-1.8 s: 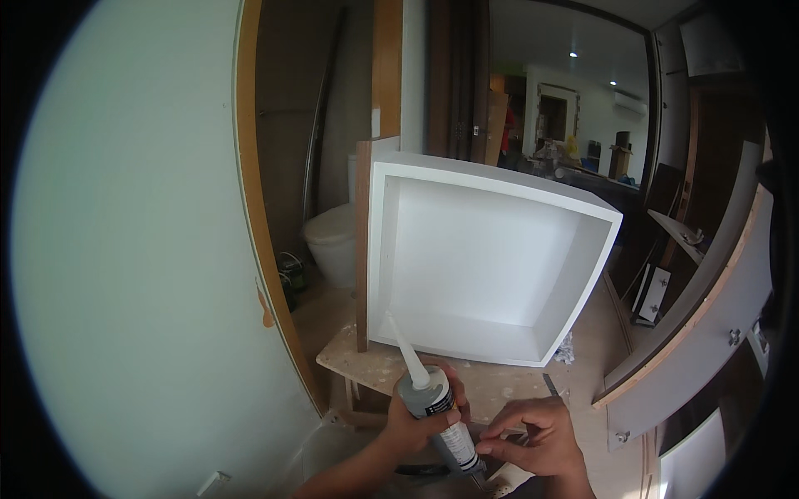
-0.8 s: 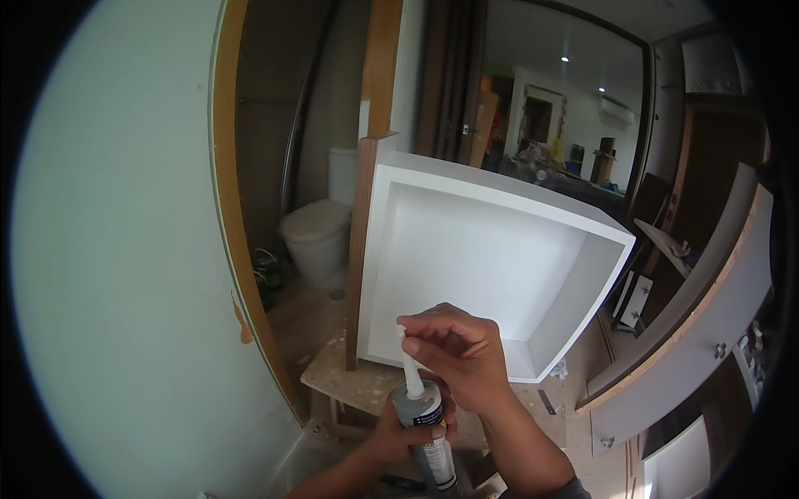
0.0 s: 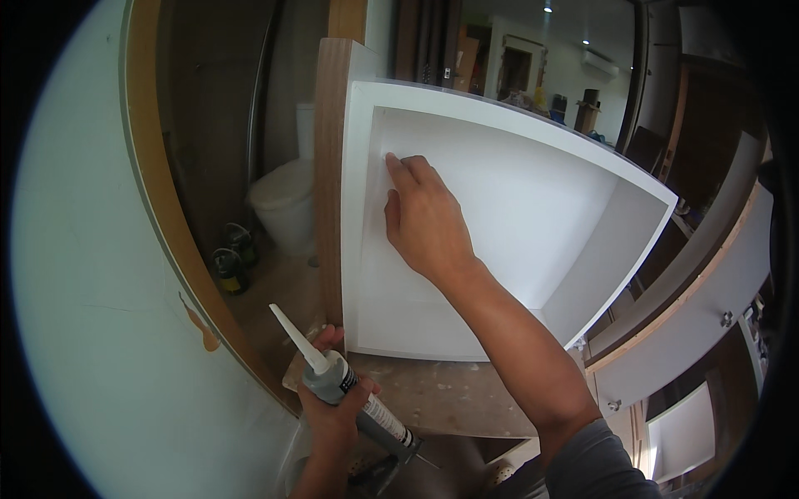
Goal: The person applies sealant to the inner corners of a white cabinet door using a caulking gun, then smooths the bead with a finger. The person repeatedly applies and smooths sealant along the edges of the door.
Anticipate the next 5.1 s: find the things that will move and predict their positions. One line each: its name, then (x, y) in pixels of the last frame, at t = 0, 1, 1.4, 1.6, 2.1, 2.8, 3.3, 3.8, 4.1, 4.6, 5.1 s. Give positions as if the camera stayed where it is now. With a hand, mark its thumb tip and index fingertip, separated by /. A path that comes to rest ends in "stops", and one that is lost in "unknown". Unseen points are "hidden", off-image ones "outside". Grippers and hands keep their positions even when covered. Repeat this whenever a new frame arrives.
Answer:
grey caulking gun with sealant tube: (365, 409) (361, 411) (359, 408) (359, 408) (362, 412) (362, 410) (365, 413) (418, 458) (483, 479) (520, 450) (503, 454)
left hand: (364, 388)/(330, 333) (365, 387)/(323, 331) (366, 387)/(322, 331) (366, 386)/(319, 331) (366, 387)/(320, 330) (363, 386)/(323, 330) (353, 379)/(319, 325) (415, 435)/(363, 363) (492, 461)/(446, 375) (597, 455)/(576, 348) outside/(592, 402)
right hand: (400, 198)/(398, 162) (413, 220)/(387, 179) (404, 254)/(380, 211) (403, 268)/(378, 225) (408, 271)/(383, 225) (396, 293)/(377, 234) (579, 338)/(571, 328) (563, 343)/(563, 340) (563, 367)/(574, 373) outside/(479, 488) outside

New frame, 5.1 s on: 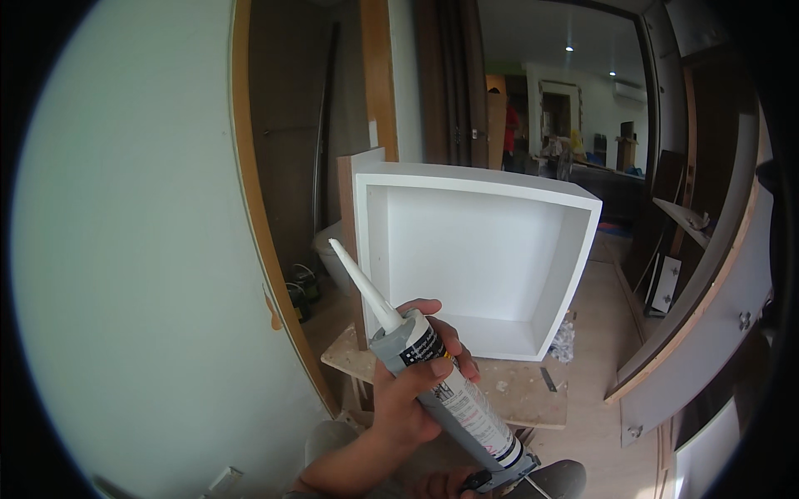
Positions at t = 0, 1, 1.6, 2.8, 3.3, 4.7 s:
grey caulking gun with sealant tube: (447, 397) (446, 398) (419, 398) (415, 422) (365, 374) (369, 384)
left hand: (439, 372)/(432, 302) (438, 371)/(423, 314) (430, 380)/(410, 333) (431, 418)/(432, 387) (368, 360)/(349, 325) (376, 366)/(355, 336)
right hand: (453, 489)/(445, 489) (463, 474)/(457, 490) (431, 496)/(432, 484) (401, 347)/(397, 326) (405, 310)/(400, 306) (399, 301)/(394, 301)

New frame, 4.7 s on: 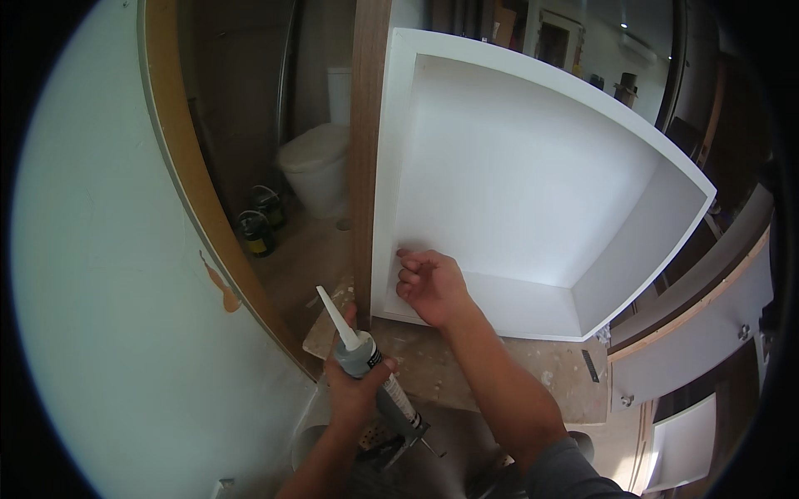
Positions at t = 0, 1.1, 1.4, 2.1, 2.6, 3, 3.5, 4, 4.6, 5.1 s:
right hand: (414, 255)/(402, 252) (435, 197)/(428, 201) (444, 169)/(423, 168) (420, 254)/(408, 261) (426, 239)/(406, 235) (435, 201)/(420, 203) (445, 176)/(421, 174) (427, 241)/(424, 192) (428, 267)/(409, 219) (422, 269)/(410, 212)

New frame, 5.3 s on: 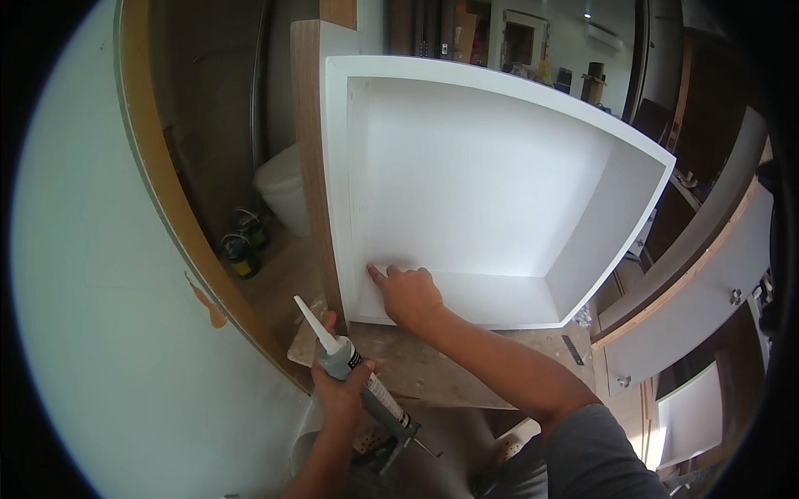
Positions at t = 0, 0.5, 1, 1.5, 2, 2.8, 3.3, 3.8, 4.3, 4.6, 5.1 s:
grey caulking gun with sealant tube: (367, 392) (361, 393) (424, 430) (482, 448) (524, 458) (491, 419) (447, 401) (397, 436) (475, 426) (473, 415) (474, 411)
left hand: (373, 367)/(332, 319) (360, 366)/(320, 325) (426, 413)/(377, 359) (493, 437)/(454, 373) (534, 448)/(502, 382) (507, 415)/(500, 354) (452, 409)/(440, 345) (197, 430)/(194, 335) (397, 416)/(385, 353) (428, 423)/(407, 361) (440, 430)/(406, 369)
right hand: (398, 293)/(373, 254) (620, 298)/(622, 284) (560, 315)/(560, 310) (571, 309)/(572, 303) (601, 308)/(600, 316) (527, 390)/(519, 386) (516, 401)/(517, 401) (618, 377)/(610, 374) outside/(510, 478) (523, 489)/(518, 493) (515, 465)/(511, 477)

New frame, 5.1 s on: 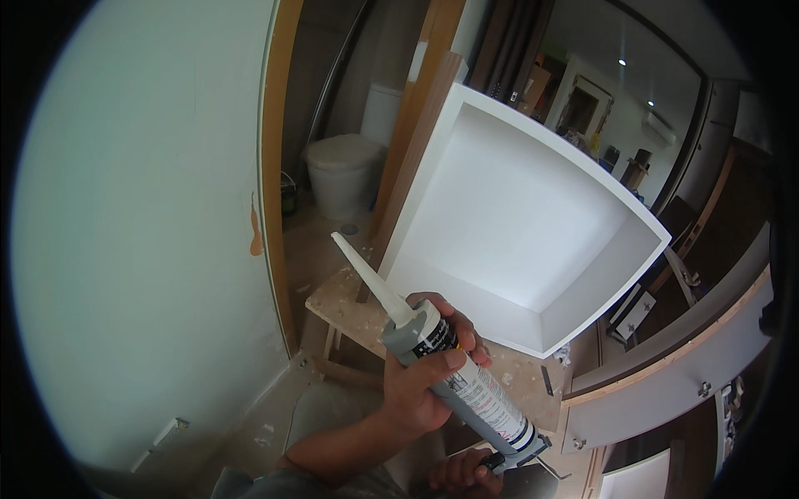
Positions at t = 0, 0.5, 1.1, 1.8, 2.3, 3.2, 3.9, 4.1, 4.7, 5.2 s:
grey caulking gun with sealant tube: (462, 387) (459, 389) (451, 385) (446, 434) (430, 434) (366, 361) (373, 364) stops
left hand: (455, 360)/(442, 308) (461, 365)/(445, 313) (462, 359)/(441, 314) (458, 441)/(469, 397) (444, 432)/(448, 407) (374, 336)/(352, 287) (383, 337)/(364, 293) (384, 338)/(366, 295) stops
right hand: (472, 465)/(463, 478) (474, 464)/(464, 477) (467, 456)/(453, 470) (464, 392)/(487, 351) (432, 364)/(438, 338) (502, 295)/(491, 297) (494, 290)/(490, 297) (489, 289)/(485, 296) (486, 289)/(482, 296) (484, 285)/(481, 292)

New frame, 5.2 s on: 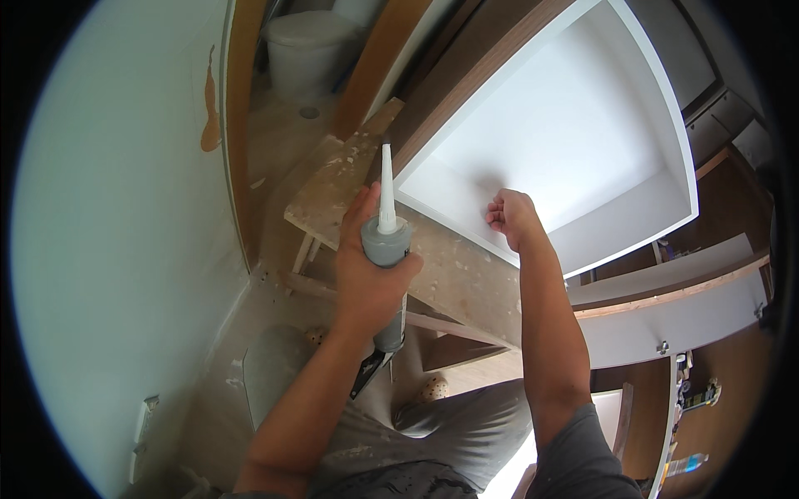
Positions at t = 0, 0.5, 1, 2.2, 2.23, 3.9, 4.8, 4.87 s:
grey caulking gun with sealant tube: (388, 297) (388, 295) (388, 298) (381, 298) (381, 296) (367, 297) (354, 294) (354, 294)
left hand: (409, 258)/(375, 193) (411, 257)/(377, 192) (402, 261)/(372, 196) (391, 262)/(367, 195) (391, 262)/(367, 194) (368, 249)/(346, 189) (356, 243)/(337, 184) (356, 243)/(338, 185)
right hand: (497, 196)/(492, 202) (486, 188)/(480, 195) (450, 171)/(447, 179) (460, 182)/(455, 190) (458, 180)/(452, 189) (571, 288)/(566, 281) (559, 275)/(563, 289) (561, 277)/(563, 291)

